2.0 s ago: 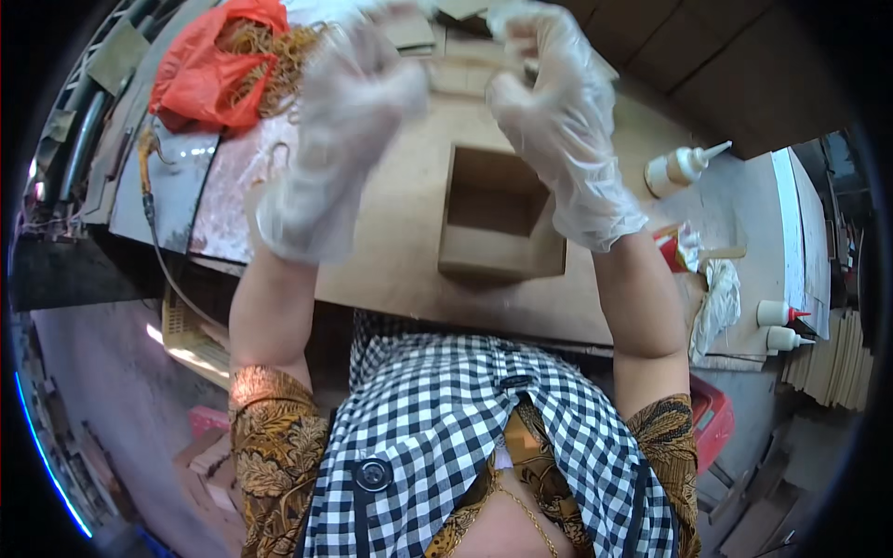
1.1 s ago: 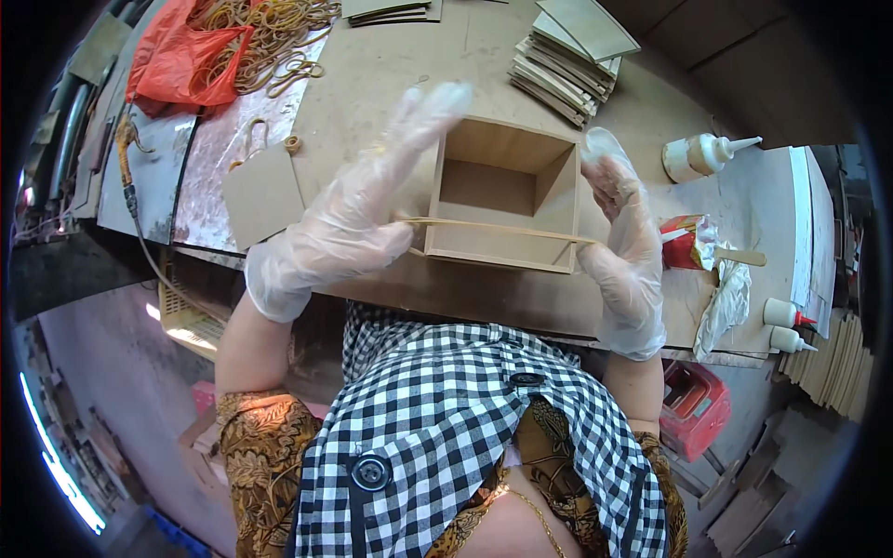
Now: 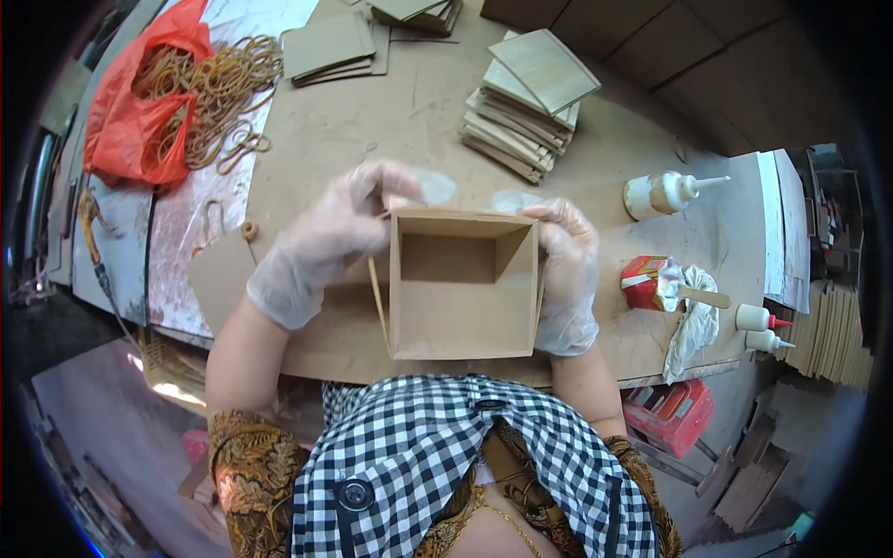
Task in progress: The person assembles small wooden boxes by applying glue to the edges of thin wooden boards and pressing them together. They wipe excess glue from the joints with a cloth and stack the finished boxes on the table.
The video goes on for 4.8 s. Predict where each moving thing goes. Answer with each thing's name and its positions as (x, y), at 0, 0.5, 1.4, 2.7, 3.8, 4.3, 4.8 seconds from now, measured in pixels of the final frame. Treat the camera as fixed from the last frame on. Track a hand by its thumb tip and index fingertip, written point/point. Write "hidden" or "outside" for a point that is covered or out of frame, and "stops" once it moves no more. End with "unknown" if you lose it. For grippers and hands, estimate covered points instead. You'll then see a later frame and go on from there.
small open wooden box: (463, 283) (446, 312) (441, 316) (431, 308) (436, 311) (433, 318) (434, 320)
left hand: (401, 236)/(418, 194) (328, 254)/(382, 205) (444, 261)/(461, 227) (299, 194)/(340, 153) (399, 281)/(385, 236) (397, 283)/(383, 244) (392, 277)/(386, 239)
right hand: (535, 234)/(521, 213) (496, 252)/(500, 208) (478, 296)/(498, 221) (476, 284)/(506, 220) (480, 252)/(475, 184) (478, 276)/(427, 234) (463, 270)/(430, 240)

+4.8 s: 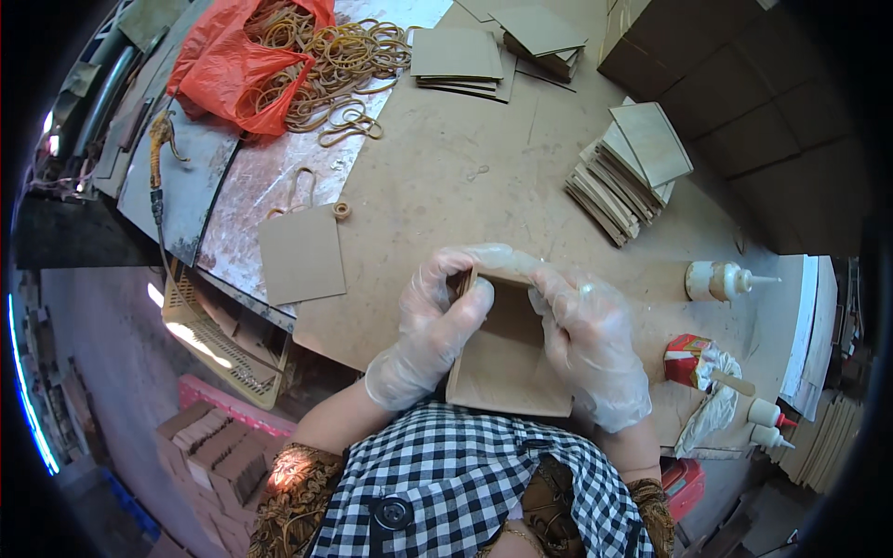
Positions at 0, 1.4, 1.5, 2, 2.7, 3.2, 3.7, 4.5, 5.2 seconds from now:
small open wooden box: (511, 346) (515, 338) (515, 339) (513, 337) (528, 327) (523, 330) (509, 359) (515, 344) (515, 344)
left hand: (483, 296)/(489, 260) (451, 407)/(475, 376) (452, 409)/(476, 376) (451, 403)/(470, 368) (452, 383)/(460, 367) (447, 371)/(460, 364) (427, 390)/(482, 326) (483, 409)/(487, 261) (471, 409)/(485, 291)
right hand: (547, 307)/(529, 272) (502, 403)/(491, 379) (501, 402)/(491, 376) (495, 408)/(482, 367) (508, 418)/(490, 378) (507, 418)/(497, 397) (521, 407)/(510, 399) (510, 407)/(507, 397) (486, 392)/(497, 386)

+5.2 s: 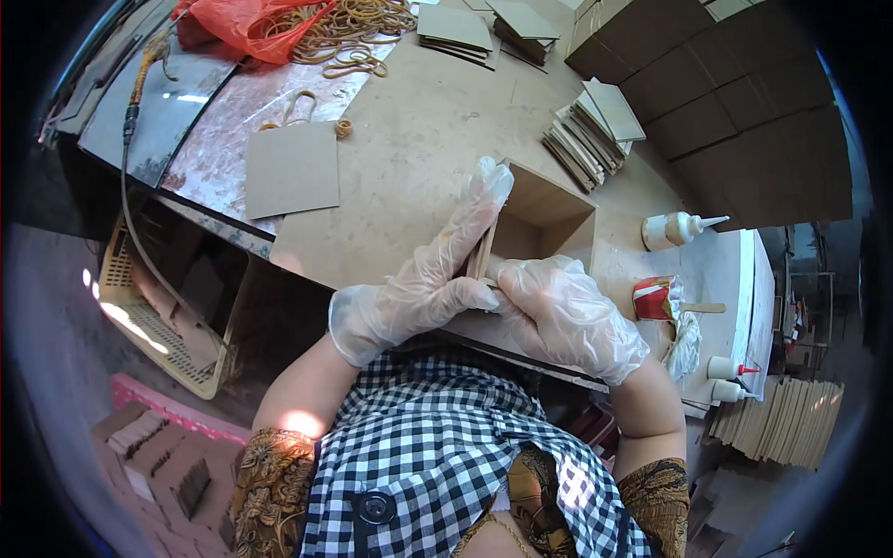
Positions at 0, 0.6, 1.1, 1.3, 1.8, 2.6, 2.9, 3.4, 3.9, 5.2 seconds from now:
small open wooden box: (530, 240) (529, 236) (535, 242) (534, 248) (525, 244) (524, 243) (520, 242) (517, 238) (502, 223) (543, 326)
left hand: (497, 306)/(497, 196) (475, 289)/(489, 215) (455, 233)/(460, 199) (460, 230)/(464, 192) (467, 215)/(468, 178) (440, 227)/(450, 184) (457, 235)/(469, 191) (439, 249)/(434, 195) (408, 236)/(404, 202) (564, 299)/(510, 244)
right hand: (498, 302)/(509, 295) (508, 294)/(500, 264) (617, 287)/(586, 244) (601, 290)/(570, 240) (584, 279)/(560, 238) (587, 278)/(566, 234) (576, 276)/(560, 236) (577, 276)/(561, 231) (560, 281)/(560, 233) (597, 343)/(613, 248)

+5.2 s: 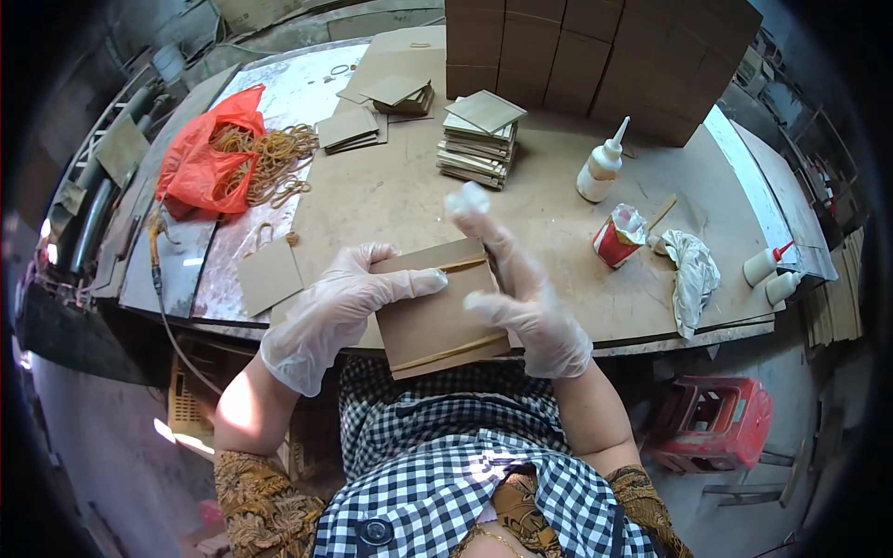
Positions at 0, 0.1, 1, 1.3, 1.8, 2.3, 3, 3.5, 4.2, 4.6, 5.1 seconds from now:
small open wooden box: (440, 307) (442, 306) (440, 298) (441, 291) (437, 292) (443, 301) (446, 299) (450, 294) stops
tan rubber band: (458, 265) (460, 263) (454, 253) (453, 248) (464, 247) (467, 245) (470, 242) (470, 247) (474, 253) stops
white cloth rag: (691, 278) (691, 278) (691, 278) (684, 271) (691, 308) (502, 297) (540, 311) (508, 259) (525, 307) (516, 291) (539, 301)
left hand: (439, 277)/(409, 261) (444, 279)/(422, 266) (439, 267)/(407, 254) (439, 268)/(423, 201) (453, 256)/(439, 231) (456, 253)/(447, 236) (454, 250)/(448, 236) (458, 262)/(460, 235) (456, 271)/(454, 251) (456, 270)/(456, 249) (453, 271)/(451, 258)
right hand: (473, 294)/(463, 216) (464, 302)/(466, 218) (634, 265)/(616, 258) (684, 262)/(709, 250) (708, 285)/(709, 283) (478, 279)/(478, 262) (552, 291)/(545, 285) (492, 221)/(486, 219) (494, 288)/(504, 282) (488, 273)/(497, 262) (510, 270)/(514, 277)

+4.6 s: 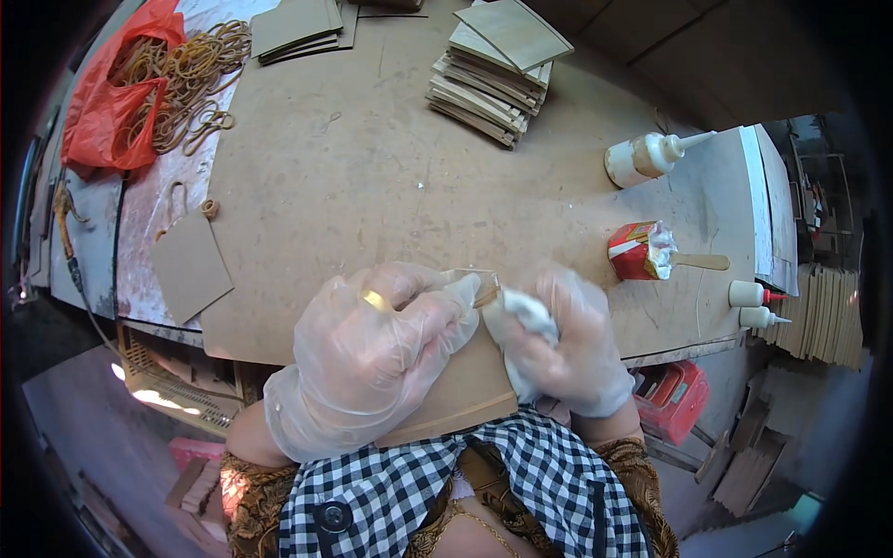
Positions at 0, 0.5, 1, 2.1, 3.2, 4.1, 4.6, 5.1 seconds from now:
small open wooden box: (446, 356) (448, 360) (447, 360) (437, 366) (449, 332) (356, 218) (420, 246) (391, 248)
tan rubber band: (484, 296) (484, 297) (490, 311) (440, 328) (450, 289) (388, 165) (445, 255) (431, 244)
white cloth rag: (522, 332) (551, 368) (539, 363) (532, 338) (601, 311) (710, 316) (726, 381) (708, 264)
left hand: (452, 318)/(457, 295) (447, 318)/(447, 307) (455, 326)/(456, 302) (394, 307)/(382, 307) (372, 295)/(387, 290) (384, 123)/(381, 139) (398, 321)/(422, 300) (417, 306)/(449, 278)
right hand: (494, 320)/(509, 306) (532, 345)/(531, 342) (516, 338)/(518, 342) (520, 299)/(524, 297) (658, 273)/(638, 248) (758, 326)/(749, 300) (756, 414)/(752, 382) (726, 290)/(730, 288)

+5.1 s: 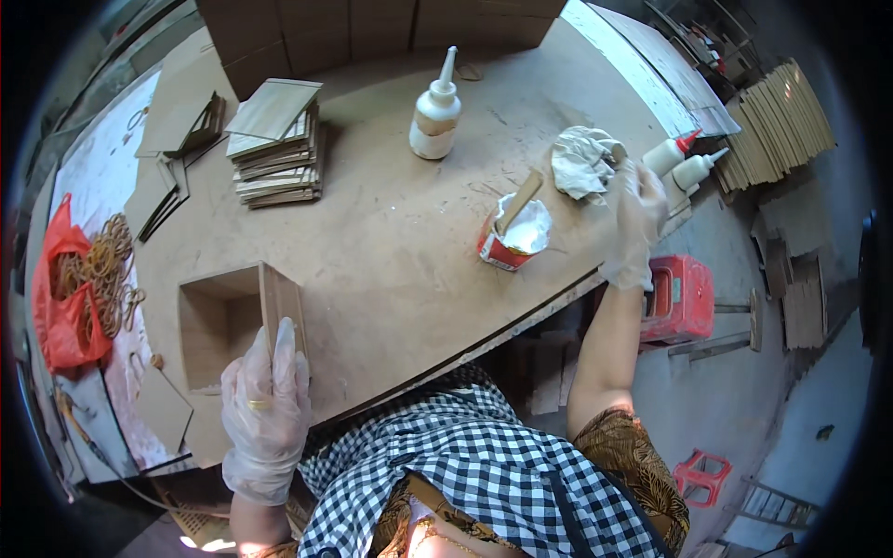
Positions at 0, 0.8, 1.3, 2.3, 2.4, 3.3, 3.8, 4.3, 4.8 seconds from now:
small open wooden box: (240, 328) (163, 298) (186, 262) (162, 211) (157, 199) (380, 57) stops
tan rubber band: (276, 310) (237, 279) (219, 264) (190, 194) (184, 183) (390, 74) (376, 68) stops
thin grooved wooden board: (272, 109) (272, 109) (272, 109) (272, 109) (272, 109) (272, 109) (272, 109) (290, 113) (289, 108)
left hand: (293, 361)/(285, 329) (226, 337)/(206, 355) (199, 325)/(194, 304) (176, 240)/(168, 224) (171, 230)/(163, 215) (377, 76)/(393, 48) (248, 187)/(291, 85) (282, 171)/(307, 80) (291, 140)/(294, 67)
right hand: (625, 169)/(632, 165) (412, 306)/(412, 301) (404, 307)/(403, 300) (405, 308)/(401, 301) (408, 305)/(403, 300) (399, 319)/(400, 311) stops

